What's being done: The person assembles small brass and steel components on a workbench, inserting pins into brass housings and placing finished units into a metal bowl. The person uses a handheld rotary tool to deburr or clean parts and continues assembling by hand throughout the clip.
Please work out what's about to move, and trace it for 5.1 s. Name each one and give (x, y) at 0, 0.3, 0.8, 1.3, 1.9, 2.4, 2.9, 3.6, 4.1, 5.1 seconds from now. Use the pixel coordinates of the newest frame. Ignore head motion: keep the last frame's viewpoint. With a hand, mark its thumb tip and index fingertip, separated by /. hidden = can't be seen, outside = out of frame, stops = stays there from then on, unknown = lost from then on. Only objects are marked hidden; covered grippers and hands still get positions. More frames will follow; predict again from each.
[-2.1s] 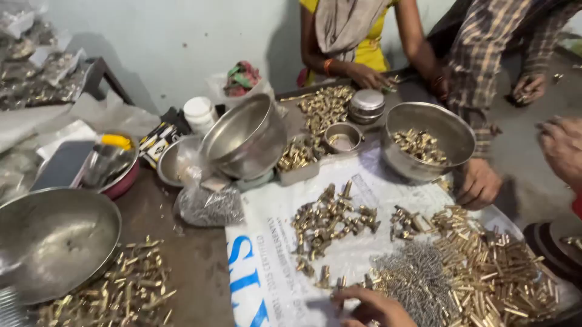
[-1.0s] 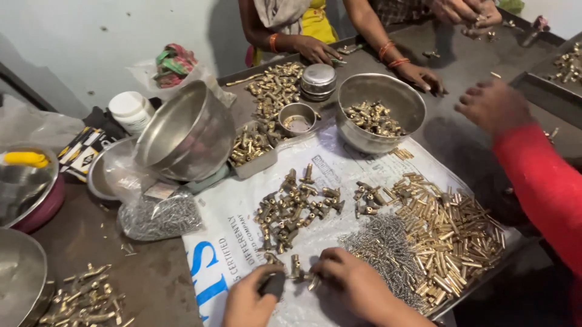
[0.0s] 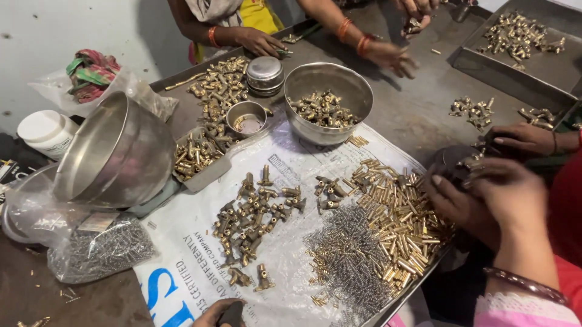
handful of brass housings: (239, 277) (239, 277) hidden hidden (234, 303) (257, 290) (257, 286) (252, 286) (265, 289) (275, 291)
left hand: (231, 315)/(238, 303) (228, 321)/(240, 303) (246, 302)/(237, 274) (238, 301)/(232, 273) (248, 310)/(245, 293) (263, 301)/(262, 288) (268, 293)/(267, 282) (263, 292)/(263, 280) (276, 296)/(276, 283) (292, 297)/(294, 285)
right hand: (479, 176)/(486, 163) (456, 197)/(456, 187) (293, 301)/(286, 290) (289, 307)/(284, 295) (271, 290)/(266, 281) (256, 182)/(255, 159) (260, 167)/(242, 152) (408, 158)/(401, 150) (335, 226)/(327, 217) (406, 164)/(401, 155)

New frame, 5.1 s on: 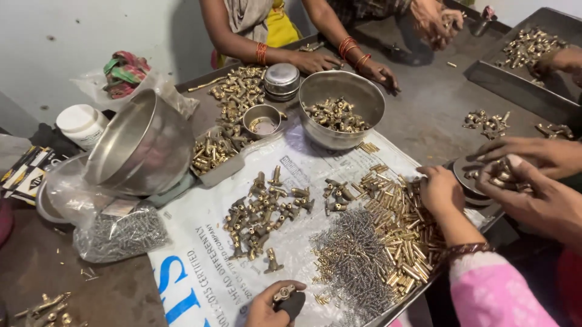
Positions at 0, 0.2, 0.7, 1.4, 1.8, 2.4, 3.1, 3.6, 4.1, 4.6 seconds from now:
handful of brass housings: (284, 293) (279, 291) (293, 290) (281, 311) (278, 308) (283, 309) outside (265, 317) (284, 303) (275, 300)
left hand: (300, 300)/(303, 289) (296, 293)/(298, 285) (298, 305)/(305, 286) (282, 290)/(293, 308) (274, 284)/(290, 310) (276, 293)/(288, 303) (259, 314)/(268, 314) (281, 325)/(281, 317) (280, 318)/(287, 300) (287, 307)/(296, 301)
right hand: (420, 177)/(416, 169) (423, 185)/(419, 178) (320, 267)/(314, 258) (326, 272)/(320, 263) (313, 292)/(312, 280) (290, 308)/(288, 298) (277, 281)/(268, 268) (259, 289)/(253, 278) (290, 300)/(285, 295) (413, 196)/(412, 189)

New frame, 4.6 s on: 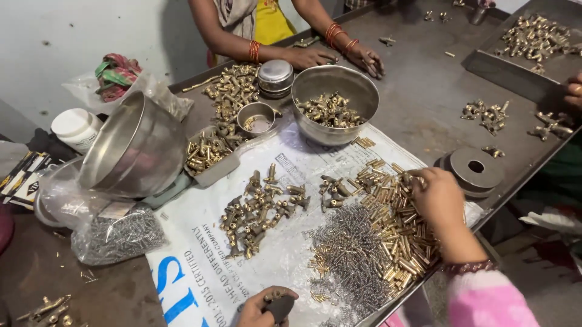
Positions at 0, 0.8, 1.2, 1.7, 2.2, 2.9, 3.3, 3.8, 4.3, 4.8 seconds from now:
handful of brass housings: (273, 298) (283, 302) (282, 302) (279, 317) (266, 312) (266, 318) (268, 317) (273, 318) (274, 316) (272, 312)
left hand: (285, 304)/(293, 297) (298, 307)/(302, 303) (284, 317)/(295, 301) (279, 294)/(287, 316) (260, 278)/(278, 309) (264, 282)/(276, 306) (266, 283)/(278, 303) (268, 278)/(294, 285) (270, 282)/(287, 303) (270, 286)/(284, 306)
right hand: (408, 188)/(407, 180) (392, 205)/(392, 193) (291, 286)/(290, 284) (298, 291)/(294, 280) (309, 299)/(304, 289) (277, 309)/(275, 301) (281, 309)/(279, 303) (279, 297)/(276, 278) (281, 296)/(276, 275) (312, 248)/(308, 240)

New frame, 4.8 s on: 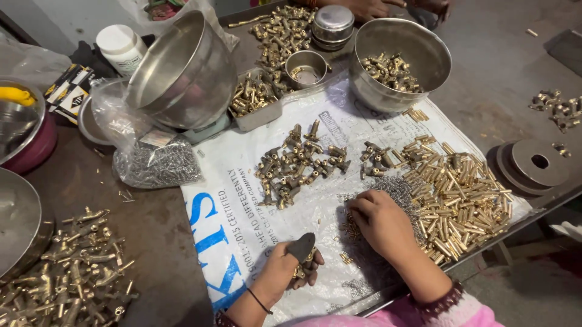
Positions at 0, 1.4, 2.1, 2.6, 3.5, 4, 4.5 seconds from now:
handful of brass housings: (305, 265) (301, 278) (311, 255) (310, 249) hidden hidden hidden
left hand: (306, 242)/(316, 263) (312, 251)/(320, 267) (322, 256)/(325, 248) (320, 257)/(323, 237) outside unknown
right hand: (354, 215)/(351, 207) (384, 160)/(389, 148) (341, 200)/(343, 192) (376, 216)/(372, 201) unknown

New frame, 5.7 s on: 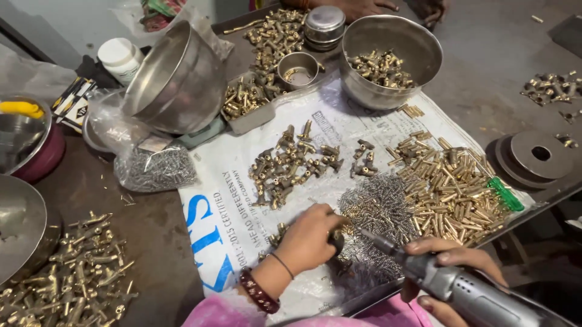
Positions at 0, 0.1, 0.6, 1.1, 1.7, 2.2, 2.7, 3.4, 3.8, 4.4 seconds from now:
grey handheld rotary tool: (468, 291) (462, 293) (436, 297) (435, 294) (439, 299) (408, 315) (409, 317) (434, 297) (432, 299) (438, 290)
brass housing with pin: (336, 233) (324, 226) (320, 242) (320, 239) (324, 242) (338, 240) hidden hidden hidden hidden
left hand: (331, 239)/(342, 222) (335, 230)/(341, 220) (320, 219)/(335, 237) (312, 210)/(336, 235) (323, 217)/(343, 233) (330, 243)/(351, 232) (347, 293)/(358, 283) (313, 224)/(326, 237) (306, 216)/(331, 246) (308, 225)/(330, 233)
right hand: (417, 297)/(439, 259) (408, 300)/(430, 260) (388, 304)/(402, 270) (387, 304)/(402, 268) (389, 307)/(400, 272) (404, 304)/(379, 300) (404, 310)/(381, 305) (384, 305)/(391, 269) (384, 311)/(389, 269) (395, 303)/(395, 260)

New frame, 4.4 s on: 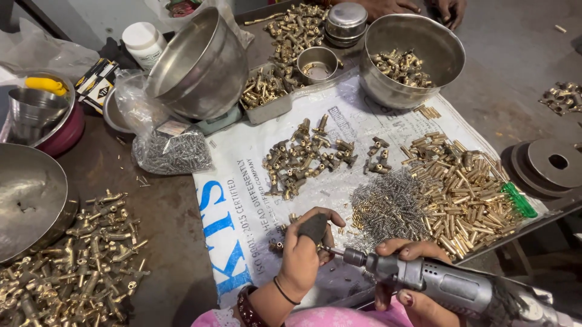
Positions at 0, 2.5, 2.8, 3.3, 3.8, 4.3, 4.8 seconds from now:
flanged brass housing: hidden (293, 228) (296, 230) (301, 233) (321, 232) (322, 240) (324, 261)
left hand: (319, 217)/(340, 226) (181, 306)/(180, 263) (294, 242)/(308, 216) (292, 237)/(305, 221) (310, 240)/(320, 229) (317, 255)/(328, 234) (338, 275)/(344, 265)
right hand: (404, 296)/(405, 255) (337, 215)/(330, 203) (331, 196)/(328, 188) (337, 223)/(334, 215) (338, 235)/(336, 226) (364, 210)/(361, 201) (456, 168)/(458, 158)

